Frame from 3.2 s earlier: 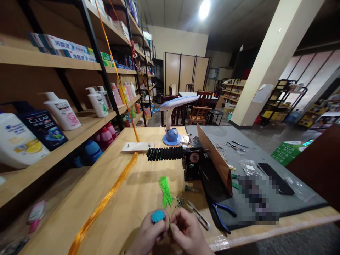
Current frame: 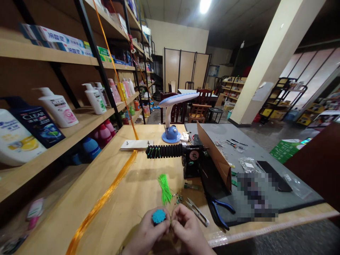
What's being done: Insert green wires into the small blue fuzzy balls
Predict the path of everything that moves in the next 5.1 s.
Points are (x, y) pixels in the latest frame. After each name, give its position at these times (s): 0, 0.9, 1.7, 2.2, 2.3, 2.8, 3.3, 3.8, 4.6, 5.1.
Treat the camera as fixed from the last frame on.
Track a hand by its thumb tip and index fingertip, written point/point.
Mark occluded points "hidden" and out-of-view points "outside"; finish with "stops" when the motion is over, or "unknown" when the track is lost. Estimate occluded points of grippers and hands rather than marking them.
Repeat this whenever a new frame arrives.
left hand: (172, 219)/(168, 223) (169, 220)/(167, 225) (169, 220)/(167, 223) (171, 220)/(168, 225) (172, 220)/(168, 226) (170, 220)/(168, 223) (171, 210)/(165, 219) (173, 215)/(171, 219) (171, 226)/(168, 226) (173, 217)/(167, 223)

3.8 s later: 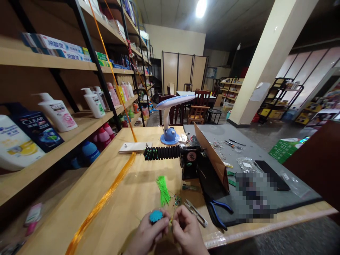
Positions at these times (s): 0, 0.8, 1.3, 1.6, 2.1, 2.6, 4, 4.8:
blue fuzzy ball cluster with green wire: (156, 216) (157, 216) (156, 216) (157, 217) (157, 218) (151, 220) (160, 218) (162, 222)
orange-handled pointed tool: hidden hidden (182, 229) (183, 229) (183, 230) (174, 221) (177, 224) (177, 224)
left hand: (170, 216)/(169, 220) (169, 227)/(166, 227) (171, 218)/(165, 224) (173, 217)/(169, 224) (171, 217)/(168, 223) (170, 218)/(166, 214) (172, 220)/(168, 218) (173, 223)/(169, 227)
right hand: (169, 221)/(174, 223) (170, 226)/(174, 228) (171, 223)/(174, 226) (171, 223)/(175, 226) (172, 222)/(175, 224) (174, 216)/(177, 220) (173, 228)/(169, 225) (171, 220)/(174, 225)

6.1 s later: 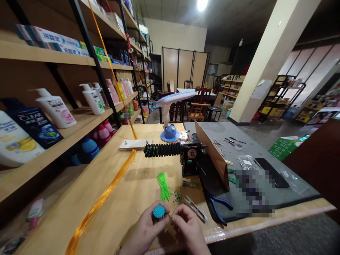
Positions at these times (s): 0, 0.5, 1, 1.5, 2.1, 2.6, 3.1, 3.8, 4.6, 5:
blue fuzzy ball cluster with green wire: (159, 212) (159, 211) (160, 216) (156, 214) (161, 237) (156, 230) (153, 220) (164, 229) (157, 216) (154, 212)
left hand: (170, 216)/(168, 215) (171, 214)/(167, 215) (171, 216)/(168, 217) (170, 213)/(165, 215) (174, 233)/(177, 230) (169, 222)/(170, 225) (169, 213)/(166, 222) (170, 226)/(173, 227) (170, 212)/(168, 218) (165, 210)/(164, 211)
right hand: (170, 214)/(174, 219) (169, 217)/(173, 222) (169, 217)/(171, 224) (170, 212)/(171, 217) (176, 223)/(176, 231) (182, 213)/(184, 224) (177, 209)/(177, 221) (169, 216)/(174, 233) (167, 214)/(175, 220) (166, 212)/(170, 221)

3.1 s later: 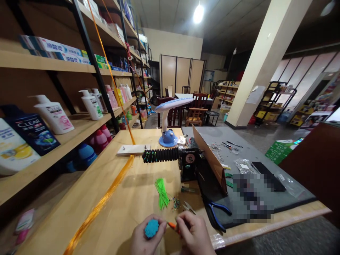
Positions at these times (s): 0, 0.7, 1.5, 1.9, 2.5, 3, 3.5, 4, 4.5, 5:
blue fuzzy ball cluster with green wire: (151, 228) (163, 237) (156, 224) (153, 220) (153, 224) (146, 220) (144, 220) (139, 227) (144, 227) (147, 224)
orange-handled pointed tool: (173, 226) (171, 224) hidden hidden hidden (175, 227) (177, 220) (162, 230) (165, 227) (166, 229)
left hand: (168, 220)/(164, 230) (168, 234)/(171, 234) (169, 219)/(167, 226) (163, 217)/(163, 218) (164, 219)/(164, 225) (159, 215)/(158, 221) (158, 215)/(155, 225) (153, 220)/(152, 228) (157, 220)/(157, 225) (160, 218)/(159, 223)
right hand: (176, 216)/(176, 229) (167, 223)/(172, 242) (166, 221)/(173, 227) (165, 219)/(169, 229) (165, 222)/(171, 229) (177, 228)/(178, 222) (178, 223)/(179, 229) (162, 232)/(159, 240) (165, 230)/(160, 221) (164, 234)/(162, 230)

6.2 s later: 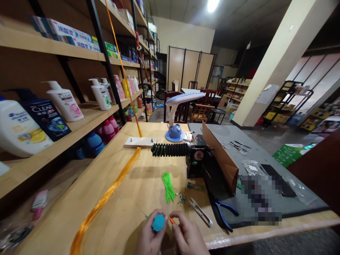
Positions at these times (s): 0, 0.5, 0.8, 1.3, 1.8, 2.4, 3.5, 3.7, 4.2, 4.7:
blue fuzzy ball cluster with green wire: (158, 222) (157, 212) (158, 212) (159, 211) (159, 211) (159, 214) (162, 212) (163, 213) (160, 210) (162, 209)
right hand: (170, 223)/(167, 219) (174, 226)/(166, 220) (174, 224)/(169, 220) (178, 220)/(170, 217) stops

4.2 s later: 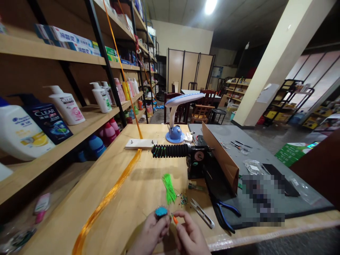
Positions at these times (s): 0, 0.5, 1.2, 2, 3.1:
blue fuzzy ball cluster with green wire: (161, 212) (163, 211) (168, 214) (163, 212) (169, 217)
orange-handled pointed tool: (175, 220) (176, 222) (177, 222) (177, 221) (182, 224)
left hand: (173, 213)/(168, 223) (174, 212)/(168, 223) (169, 219)/(171, 218) (174, 212)/(172, 219) (183, 218)/(178, 223)
right hand: (177, 222)/(170, 218) (178, 224)/(170, 219) (179, 226)/(173, 221) (178, 224)/(176, 227) (183, 226)/(182, 232)

